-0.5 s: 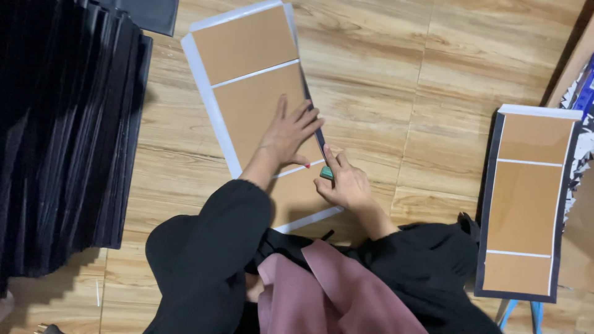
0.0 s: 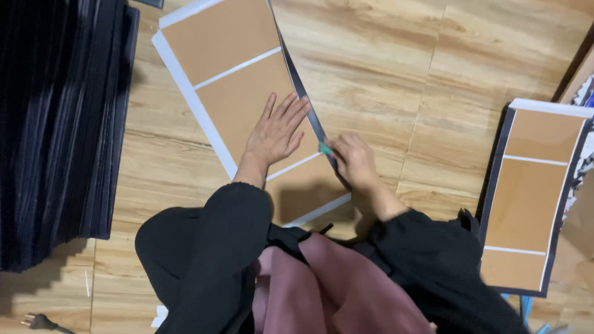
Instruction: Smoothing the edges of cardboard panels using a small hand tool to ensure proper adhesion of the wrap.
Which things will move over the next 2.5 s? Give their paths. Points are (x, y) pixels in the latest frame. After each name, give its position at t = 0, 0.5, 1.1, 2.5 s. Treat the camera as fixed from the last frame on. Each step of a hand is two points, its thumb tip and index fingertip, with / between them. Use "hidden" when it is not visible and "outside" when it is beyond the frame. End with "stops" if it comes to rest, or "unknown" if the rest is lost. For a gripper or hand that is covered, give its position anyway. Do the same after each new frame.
small green smoothing tool: (325, 149) (359, 192) (378, 147) (351, 205)
left hand: (303, 137)/(309, 106) (301, 134)/(308, 105) (338, 187)/(346, 165) (335, 179)/(333, 172)
right hand: (331, 153)/(328, 148) (355, 194)/(357, 185) (372, 153)/(382, 137) (352, 207)/(353, 202)

